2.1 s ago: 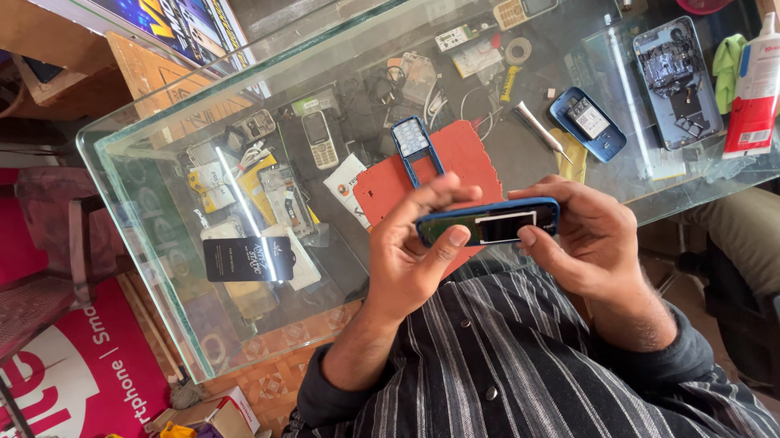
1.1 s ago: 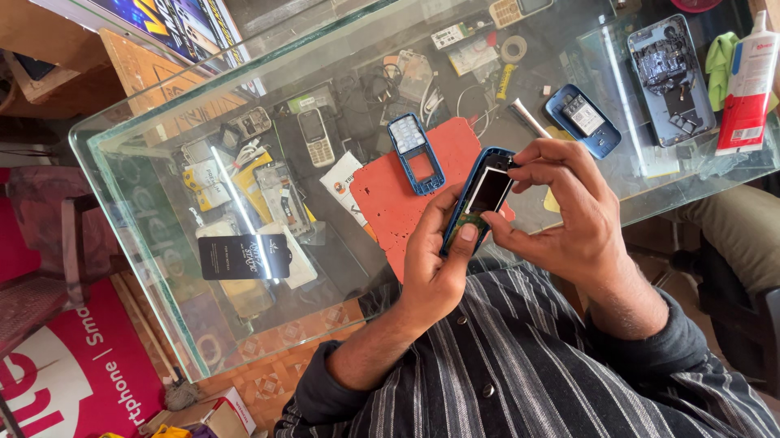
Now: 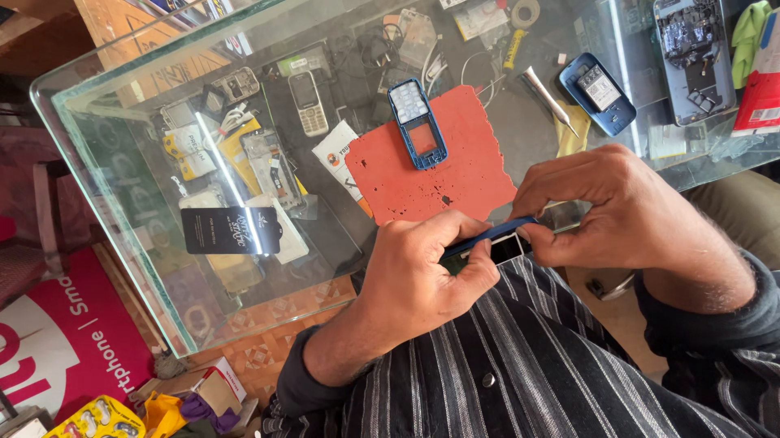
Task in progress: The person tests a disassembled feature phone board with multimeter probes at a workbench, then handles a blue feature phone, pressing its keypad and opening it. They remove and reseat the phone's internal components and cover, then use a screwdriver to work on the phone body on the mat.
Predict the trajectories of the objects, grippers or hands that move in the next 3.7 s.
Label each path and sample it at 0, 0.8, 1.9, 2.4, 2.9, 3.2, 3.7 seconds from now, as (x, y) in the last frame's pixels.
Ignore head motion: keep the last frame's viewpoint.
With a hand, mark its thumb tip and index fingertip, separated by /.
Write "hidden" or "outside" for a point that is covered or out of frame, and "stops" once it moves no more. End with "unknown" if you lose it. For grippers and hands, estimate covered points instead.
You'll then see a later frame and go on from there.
blue feature phone body with exposed board: (485, 241) (360, 185) (400, 173) (413, 183) (271, 226) (218, 302) (244, 312)
blue phone front cover with keypad: (417, 124) (418, 123) (466, 178) (474, 178) (474, 178) (468, 177) (467, 174)
left hand: (490, 249)/(482, 235) (319, 186)/(355, 162) (405, 172)/(409, 156) (415, 178)/(419, 162) (217, 258)/(248, 206) (176, 348)/(196, 288) (205, 346)/(225, 298)
right hand: (530, 234)/(523, 222) (425, 176)/(443, 136) (463, 155)/(459, 130) (559, 144)/(561, 140) (555, 180)/(560, 166) (484, 216)/(492, 148) (472, 201)/(469, 128)

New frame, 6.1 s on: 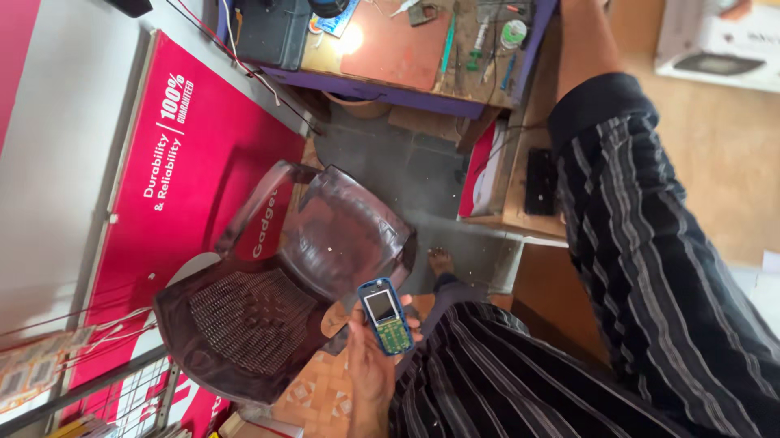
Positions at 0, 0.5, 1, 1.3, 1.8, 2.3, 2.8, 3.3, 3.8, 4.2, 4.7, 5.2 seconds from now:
blue feature phone body with exposed board: (385, 316) (378, 269) (359, 227) (376, 243) (380, 254) (372, 268) (374, 269) (388, 306) outside outside outside outside
white keypad membrane sheet: hidden hidden hidden (393, 256) (405, 269) (397, 281) (400, 284) (411, 326) outside outside outside outside
black smartphone back cover with parts: (541, 181) (541, 181) (541, 181) (541, 181) (541, 181) (535, 179) (510, 193) (498, 248) outside outside outside outside
left hand: (349, 324)/(377, 294) (342, 274)/(368, 250) (360, 226)/(352, 214) (386, 236)/(374, 228) (401, 252)/(380, 244) (391, 263)/(370, 256) (396, 266)/(373, 257) (410, 307)/(388, 293) outside/(528, 432) outside outside outside

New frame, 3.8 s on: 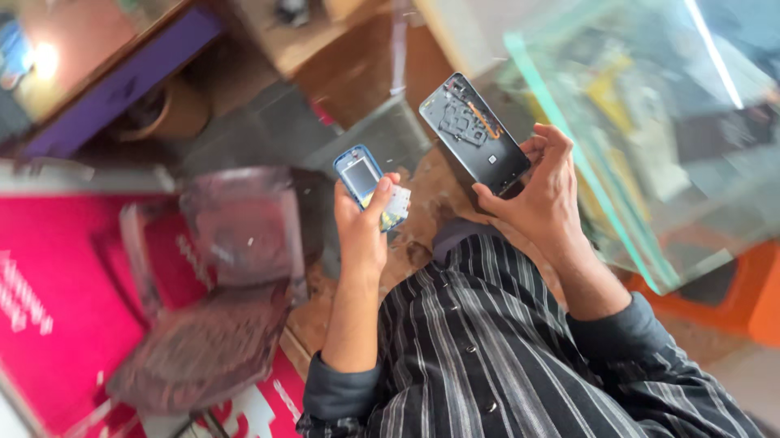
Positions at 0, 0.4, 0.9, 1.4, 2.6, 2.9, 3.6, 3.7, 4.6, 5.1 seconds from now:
blue feature phone body with exposed board: (368, 186) (589, 199) (756, 196) outside outside outside outside outside outside outside
white keypad membrane sheet: (396, 202) (617, 222) (779, 215) outside outside outside outside outside outside outside
black smartphone back cover with parts: (474, 134) outside outside outside outside stops
left hand: (386, 182)/(369, 171) (611, 207)/(592, 182) (779, 198)/(753, 174) outside outside outside outside outside outside outside
right hand: (481, 188)/(542, 127) (747, 191)/outside outside outside outside outside outside outside outside outside

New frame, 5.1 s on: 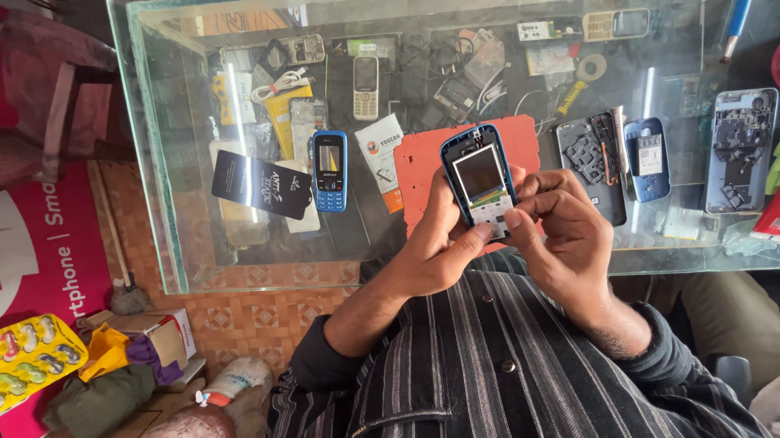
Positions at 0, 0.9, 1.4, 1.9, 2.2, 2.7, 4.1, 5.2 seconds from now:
blue feature phone body with exposed board: (481, 185) (485, 196) (487, 195) (484, 204) (478, 205) (477, 208) (474, 216) (465, 221)
white keypad membrane sheet: (492, 220) (498, 227) (500, 227) (497, 233) (492, 234) (493, 237) (491, 239) (484, 240)
left hand: (485, 228)/(485, 158) (489, 228)/(490, 174) (488, 228)/(496, 175) (487, 231)/(495, 186) (482, 233)/(490, 188) (485, 234)/(491, 192) (486, 244)/(488, 205) (477, 240)/(488, 212)
right hand: (511, 214)/(512, 215) (514, 224)/(520, 219) (517, 221)/(523, 220) (511, 228)/(520, 225) (507, 227)/(521, 226) (507, 225)/(520, 225) (501, 232)/(520, 230) (492, 234)/(512, 228)

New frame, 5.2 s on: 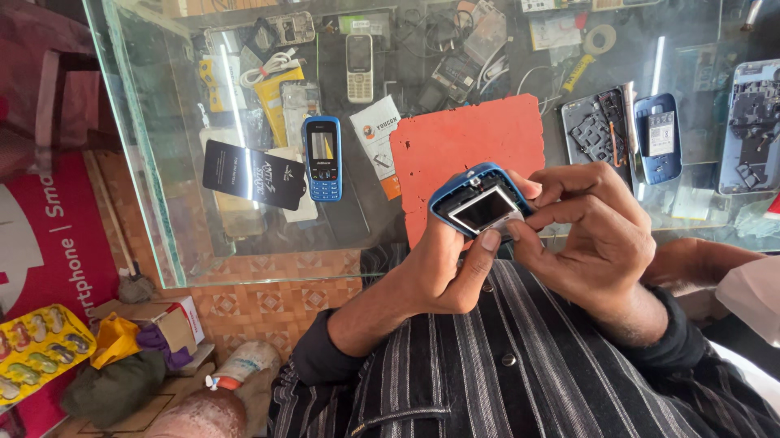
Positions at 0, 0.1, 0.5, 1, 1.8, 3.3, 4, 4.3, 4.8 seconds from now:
blue feature phone body with exposed board: (483, 207) (479, 208) (467, 216) (456, 215) (458, 186) (494, 199) (496, 198) (501, 196) (506, 204)
white keypad membrane sheet: (505, 226) (502, 227) (497, 233) (488, 233) (492, 189) hidden hidden hidden hidden
left hand: (496, 227)/(509, 196) (495, 229)/(510, 197) (486, 243)/(478, 186) (476, 242)/(460, 175) (404, 235)/(438, 169) (483, 214)/(502, 182) (486, 215)/(505, 175) (494, 212)/(509, 176) (496, 220)/(512, 176)
right hand: (512, 220)/(535, 213) (508, 223)/(534, 214) (504, 230)/(529, 225) (506, 230)/(518, 227) (507, 202)/(512, 174) (501, 196)/(500, 195) (503, 203)/(517, 191) (514, 204)/(516, 196) (520, 201)/(521, 202)

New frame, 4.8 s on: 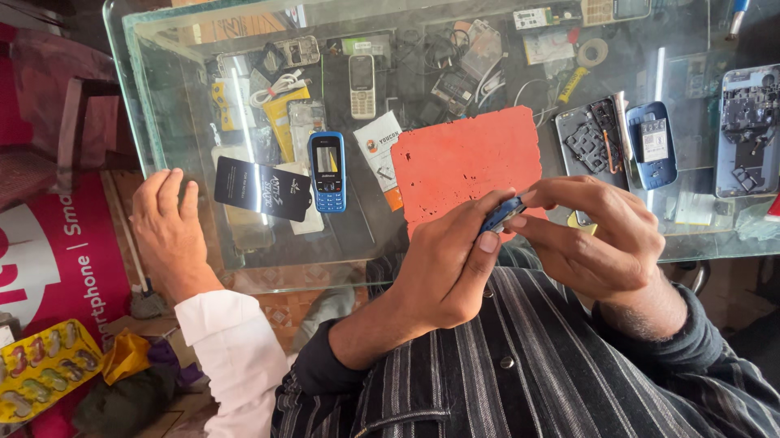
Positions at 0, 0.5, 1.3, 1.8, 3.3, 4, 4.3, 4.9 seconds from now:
blue feature phone body with exposed board: (502, 215) (510, 224) (502, 229) (506, 230) (483, 179) (486, 194) (493, 198) (511, 229)
white keypad membrane sheet: hidden hidden (507, 233) hidden (495, 212) (490, 227) (494, 232) hidden
left hand: (493, 231)/(507, 189) (501, 248)/(509, 196) (491, 237)/(514, 206) (502, 234)/(514, 226) (482, 206)/(490, 167) (479, 217)/(491, 181) (483, 223)/(492, 182) (498, 237)/(514, 214)
right hand: (516, 212)/(515, 214) (509, 229)/(522, 234) (522, 220)/(532, 220) (510, 221)/(505, 208) (515, 203)/(516, 190) (514, 206)/(530, 159) (499, 213)/(515, 164) (522, 234)/(518, 218)

